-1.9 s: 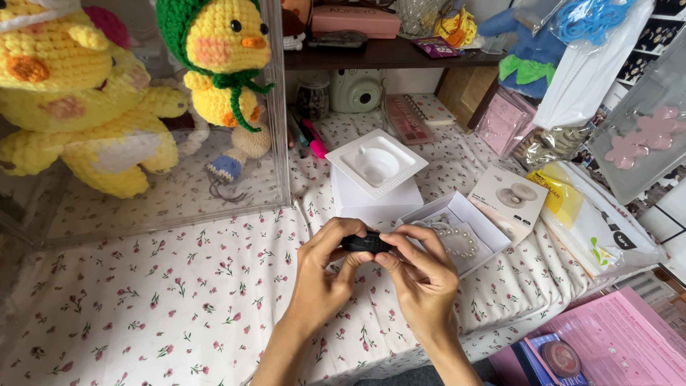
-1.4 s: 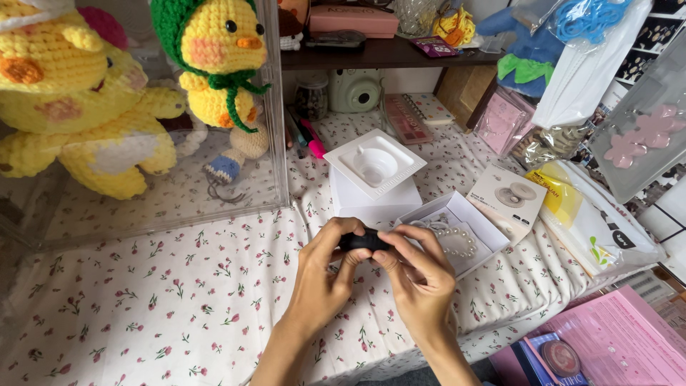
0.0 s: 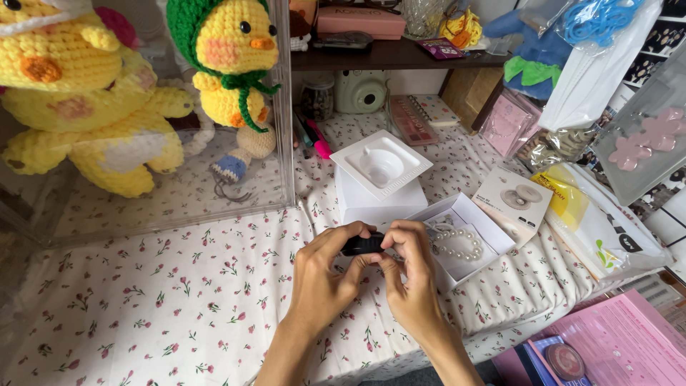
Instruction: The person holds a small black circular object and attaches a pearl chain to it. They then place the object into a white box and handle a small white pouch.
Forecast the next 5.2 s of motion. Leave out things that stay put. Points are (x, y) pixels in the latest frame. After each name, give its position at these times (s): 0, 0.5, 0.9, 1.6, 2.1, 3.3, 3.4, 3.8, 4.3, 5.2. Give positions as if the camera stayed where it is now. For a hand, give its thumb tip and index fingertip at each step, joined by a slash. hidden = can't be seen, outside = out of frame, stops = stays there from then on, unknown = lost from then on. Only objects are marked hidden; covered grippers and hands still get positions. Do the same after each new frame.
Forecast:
round black earbud case: (363, 243) (370, 240) (372, 236) (376, 235) (367, 244) stops
left hand: (373, 256)/(365, 227) (379, 258)/(357, 223) (373, 248)/(358, 229) (377, 249)/(365, 207) (367, 260)/(378, 228) (357, 260)/(369, 232) (356, 261)/(370, 233) (359, 261)/(371, 233) stops
right hand: (382, 254)/(384, 242) (388, 249)/(394, 234) (380, 248)/(384, 220) (391, 245)/(398, 212) (383, 253)/(387, 232) (378, 257)/(384, 241) (377, 257)/(384, 241) (376, 257)/(383, 240) (377, 256)/(382, 250) (376, 257)/(385, 233)

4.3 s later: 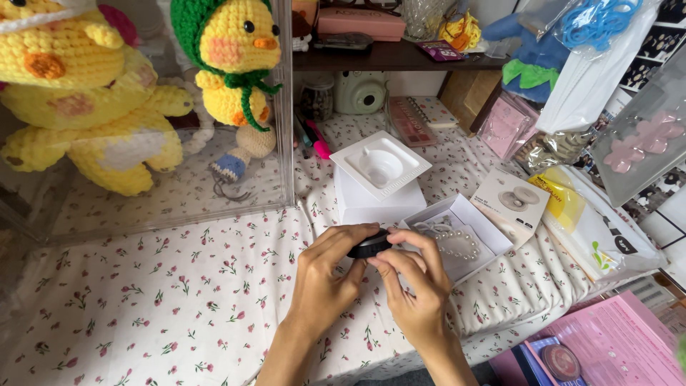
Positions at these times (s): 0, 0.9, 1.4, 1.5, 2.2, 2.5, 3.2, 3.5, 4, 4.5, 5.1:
round black earbud case: (369, 246) (367, 247) (366, 247) (371, 249) (382, 244) (382, 243) (375, 233) (372, 243) (372, 251) (371, 249) (371, 243)
left hand: (362, 264)/(373, 228) (364, 261)/(372, 229) (364, 261)/(374, 230) (363, 264)/(376, 226) (371, 252)/(362, 231) (370, 251)/(362, 233) (369, 237)/(366, 214) (377, 259)/(384, 229) (366, 267)/(383, 238) (368, 264)/(381, 233) (374, 261)/(377, 231)
right hand: (378, 256)/(383, 250) (376, 257)/(385, 233) (376, 258)/(380, 236) (373, 263)/(386, 229) (384, 254)/(389, 226) (385, 255)/(389, 227) (395, 255)/(404, 230) (382, 260)/(397, 238) (376, 268)/(389, 246) (378, 265)/(390, 247) (379, 262)/(394, 245)

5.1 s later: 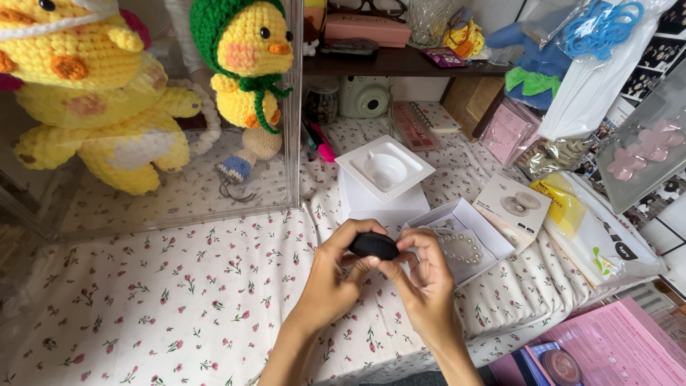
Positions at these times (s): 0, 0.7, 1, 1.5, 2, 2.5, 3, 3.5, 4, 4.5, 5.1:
round black earbud case: (374, 244) (379, 244) (376, 247) (370, 249) (374, 249) (376, 248) (376, 254) (381, 248) (375, 247) (357, 237) (376, 235)
black ridged ring cover: (375, 249) (380, 247) (376, 251) (370, 255) (374, 254) (378, 250) (375, 260) (384, 252) (379, 265) (400, 231) (395, 239)
left hand: (377, 263)/(381, 232) (374, 259)/(385, 234) (373, 272)/(375, 237) (364, 272)/(372, 243) (369, 269)/(373, 239) (381, 267)/(375, 236) (380, 271)/(372, 241) (384, 266)/(393, 223) (379, 267)/(383, 229) (342, 234)/(361, 202) (378, 250)/(376, 207)
right hand: (382, 263)/(397, 246) (387, 263)/(400, 239) (383, 268)/(399, 248) (379, 267)/(390, 253) (382, 265)/(399, 250) (386, 262)/(406, 248) (380, 269)/(398, 257) (397, 259)/(401, 232) (389, 265)/(394, 253) (418, 254)/(425, 234) (400, 263)/(401, 248)

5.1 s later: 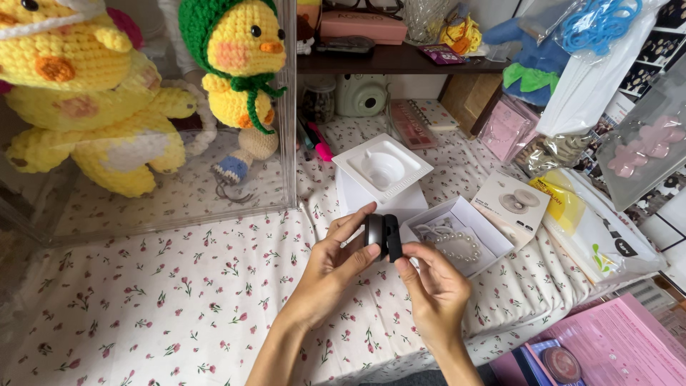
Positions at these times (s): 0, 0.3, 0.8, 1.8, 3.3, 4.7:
round black earbud case: (374, 234) (373, 233) (373, 233) (376, 243) (391, 246) (394, 243)
left hand: (376, 249)/(374, 206) (378, 250)/(378, 208) (376, 247)/(377, 210) (392, 271)/(384, 216) (388, 265)/(378, 220) (384, 257)/(379, 224)
right hand: (399, 262)/(399, 247) (393, 266)/(393, 257) (393, 263)/(402, 237) (402, 258)/(408, 231) (406, 260)/(418, 230) (407, 259)/(415, 227)

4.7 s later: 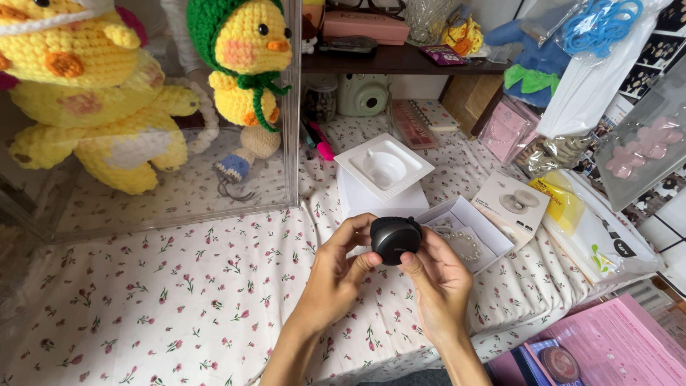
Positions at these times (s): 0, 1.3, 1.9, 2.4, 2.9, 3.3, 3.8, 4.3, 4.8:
round black earbud case: (394, 242) (378, 230) (368, 222) (370, 228) (369, 231) (371, 235) (375, 240) (383, 251) (389, 262)
black ridged ring cover: (399, 227) (379, 237) (370, 227) (369, 237) (371, 239) (377, 243) (386, 243) (400, 268) (406, 264)
left hand: (384, 255)/(380, 223) (371, 242)/(371, 207) (364, 234)/(358, 198) (369, 239)/(364, 208) (373, 243)/(369, 215) (382, 252)/(371, 221) (389, 264)/(384, 221) (384, 277)/(389, 233) (398, 296)/(402, 234)
right hand: (407, 258)/(415, 226) (403, 239)/(404, 220) (393, 245)/(403, 221) (390, 246)/(397, 227) (390, 248)/(399, 229) (398, 244)/(397, 223) (404, 245)/(404, 226) (416, 252)/(414, 235) (423, 251)/(424, 224)

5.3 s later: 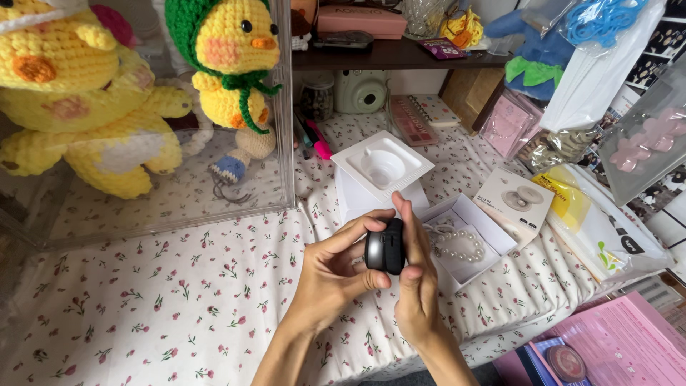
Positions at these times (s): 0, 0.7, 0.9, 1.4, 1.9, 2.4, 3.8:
round black earbud case: (376, 249) (367, 238) (365, 236) (373, 236) (378, 241) (376, 244) (380, 230)
black ridged ring cover: (394, 247) (383, 235) (381, 233) (387, 234) (383, 225) (380, 228) (381, 218)
left hand: (391, 282)/(385, 226) (384, 266)/(373, 216) (384, 264)/(372, 214) (390, 269)/(375, 207) (375, 251)/(373, 213) (368, 247)/(372, 217) (367, 245)/(361, 218)
right hand: (415, 267)/(410, 203) (376, 264)/(405, 209) (374, 263)/(399, 213) (373, 258)/(397, 211) (384, 261)/(399, 217) (388, 262)/(400, 220) (397, 245)/(402, 218)

